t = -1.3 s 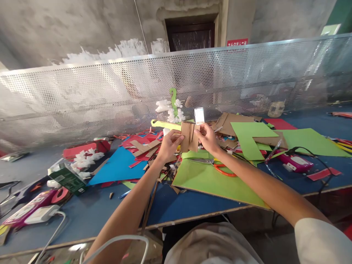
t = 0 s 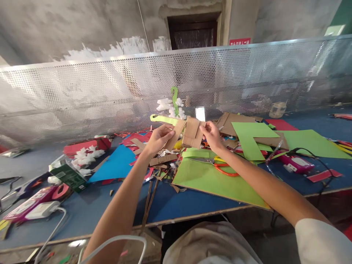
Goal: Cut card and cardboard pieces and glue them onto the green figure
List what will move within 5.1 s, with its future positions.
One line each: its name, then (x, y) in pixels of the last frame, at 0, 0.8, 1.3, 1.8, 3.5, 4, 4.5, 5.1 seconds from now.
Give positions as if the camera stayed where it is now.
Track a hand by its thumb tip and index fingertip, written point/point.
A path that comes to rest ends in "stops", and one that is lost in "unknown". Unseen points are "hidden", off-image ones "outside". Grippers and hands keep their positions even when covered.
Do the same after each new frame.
small cardboard strip: (175, 135) (169, 141) (166, 145) (168, 142) (165, 130) (172, 135) (177, 134) (201, 143)
layered cardboard figure with green tail: (192, 133) (189, 130) (176, 136) stops
large notched cardboard sheet: (235, 122) (235, 122) (235, 122) (235, 122) hidden (239, 124) (232, 120) (213, 110)
L-shaped light green card: (251, 136) (251, 136) (251, 136) (249, 131) (152, 142) stops
right hand: (199, 126)/(203, 128) (200, 128)/(205, 128) (193, 127)/(193, 125) (231, 124)/(237, 125) unknown

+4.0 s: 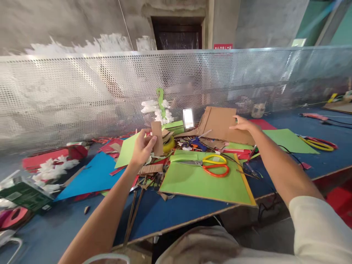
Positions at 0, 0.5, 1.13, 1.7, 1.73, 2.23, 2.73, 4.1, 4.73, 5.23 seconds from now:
small cardboard strip: (157, 139) (163, 137) (188, 146) (194, 143) (194, 143) (194, 142) (195, 141) (182, 138) (212, 126) (212, 130)
large notched cardboard sheet: (224, 125) (216, 121) (197, 112) (199, 113) (199, 114) (202, 109) (204, 106) (190, 105) (222, 104) (219, 113)
left hand: (158, 137)/(153, 134) (164, 139)/(158, 134) (188, 149)/(184, 138) (192, 158)/(195, 142) (192, 161)/(196, 142) (191, 160)/(198, 145) (191, 158)/(199, 145) unknown

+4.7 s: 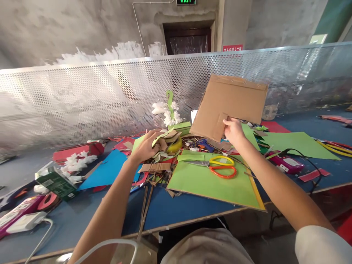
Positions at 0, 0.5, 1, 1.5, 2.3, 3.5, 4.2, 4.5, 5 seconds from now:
small cardboard strip: (220, 127) (220, 131) (218, 133) (217, 134) (217, 135) (215, 135) (204, 142) (200, 146) (199, 143)
layered cardboard figure with green tail: (171, 137) (171, 137) (171, 137) (170, 128) (164, 123) (159, 123) (156, 137) (156, 142) (156, 142)
large notched cardboard sheet: (230, 106) (227, 115) (225, 114) (225, 113) (225, 112) (222, 112) (206, 116) (202, 121) (206, 118)
L-shaped light green card: (139, 144) (136, 145) (120, 159) stops
left hand: (159, 143)/(164, 133) (144, 139)/(150, 135) (160, 144)/(162, 137) (163, 144)/(160, 142) (164, 142)/(158, 142) (157, 139)/(157, 139) (171, 140)/(171, 131) (195, 165)/(203, 155) (194, 159)/(201, 151)
right hand: (221, 121)/(223, 116) (221, 126)/(222, 122) (219, 127)/(219, 122) (218, 127)/(218, 122) (218, 128)/(218, 122) (216, 129)/(216, 123) (203, 135)/(204, 129) (199, 138)/(200, 132) (200, 135)/(202, 129)

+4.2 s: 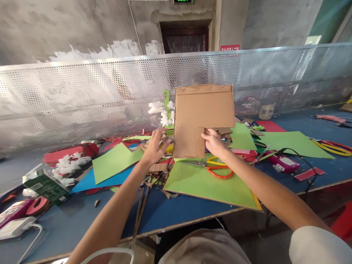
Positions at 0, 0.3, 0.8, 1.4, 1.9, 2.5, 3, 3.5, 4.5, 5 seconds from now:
small cardboard strip: (201, 142) (197, 146) (196, 143) (196, 137) (185, 132) (179, 134) (181, 137) (176, 131) (163, 126) (161, 124)
large notched cardboard sheet: (202, 116) (199, 121) (203, 118) (209, 110) (200, 107) (190, 112) (190, 119) (185, 111) (174, 105) (171, 100)
left hand: (168, 141)/(168, 131) (192, 166)/(200, 155) (191, 159)/(198, 151) (179, 142)/(173, 132) (182, 135)/(180, 134) (175, 138)/(173, 138) (180, 141)/(181, 144) (176, 136)/(175, 138) (162, 130)/(162, 130) (159, 127)/(160, 128)
right hand: (200, 135)/(201, 129) (196, 138)/(197, 132) (197, 135)/(199, 129) (199, 129)/(201, 124) (188, 124)/(192, 118) (182, 128)/(182, 130) (183, 129)/(183, 132) (181, 129)/(181, 131) (202, 145)/(201, 142) (195, 148)/(193, 144)

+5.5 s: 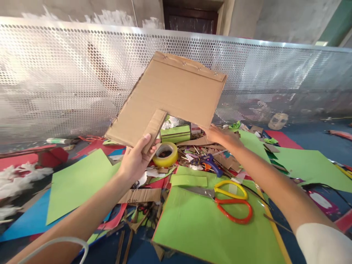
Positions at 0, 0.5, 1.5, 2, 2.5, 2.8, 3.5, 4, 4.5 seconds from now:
small cardboard strip: (153, 131) (154, 132) (149, 131) (154, 135) (162, 142) (168, 145) (184, 180) (186, 181) (181, 179)
large notched cardboard sheet: (169, 97) (169, 99) (163, 97) (170, 102) (184, 111) (189, 120) (226, 176) (224, 176) (218, 176)
pink pen: hidden hidden hidden hidden (191, 154) (203, 172) (200, 164) (220, 161) (216, 162)
blue glue gun: (212, 164) (212, 164) (232, 155) (238, 151) (238, 151) (238, 151) hidden hidden hidden
left hand: (151, 134)/(152, 136) (151, 136)/(152, 136) (148, 135)/(148, 136) (152, 140)/(153, 141) (159, 147)/(160, 147) (167, 151)/(166, 150) (186, 179)/(183, 180) (183, 180)/(179, 183) (180, 179)/(173, 185)
right hand: (206, 135)/(199, 126) (201, 134)/(199, 132) (220, 147)/(218, 144) (206, 155)/(204, 154) (198, 158)/(193, 153) (211, 181)/(203, 184) (200, 180)/(196, 172) (209, 160)/(213, 163) (207, 168)/(210, 169)

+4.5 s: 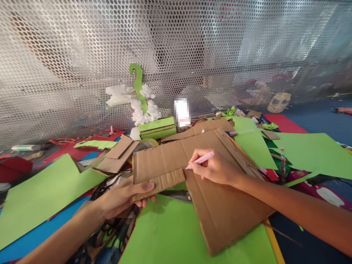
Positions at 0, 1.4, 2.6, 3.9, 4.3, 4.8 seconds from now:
small cardboard strip: (159, 184) (160, 184) (160, 184) (160, 184) (161, 183) (150, 188)
large notched cardboard sheet: (205, 176) (206, 175) (205, 175) (206, 174) (205, 172) (197, 173)
pink pen: (201, 160) (200, 164) (200, 168) (200, 164) (186, 151) (158, 169)
left hand: (155, 185)/(151, 191) (155, 185)/(151, 188) (156, 184)/(154, 187) (156, 185)/(153, 185) (154, 186)/(156, 182) (153, 186)/(158, 184)
right hand: (189, 169)/(193, 169) (190, 172)/(194, 173) (192, 178)/(194, 180) (190, 173)/(194, 175) (172, 157)/(173, 158) (154, 181)/(152, 183)

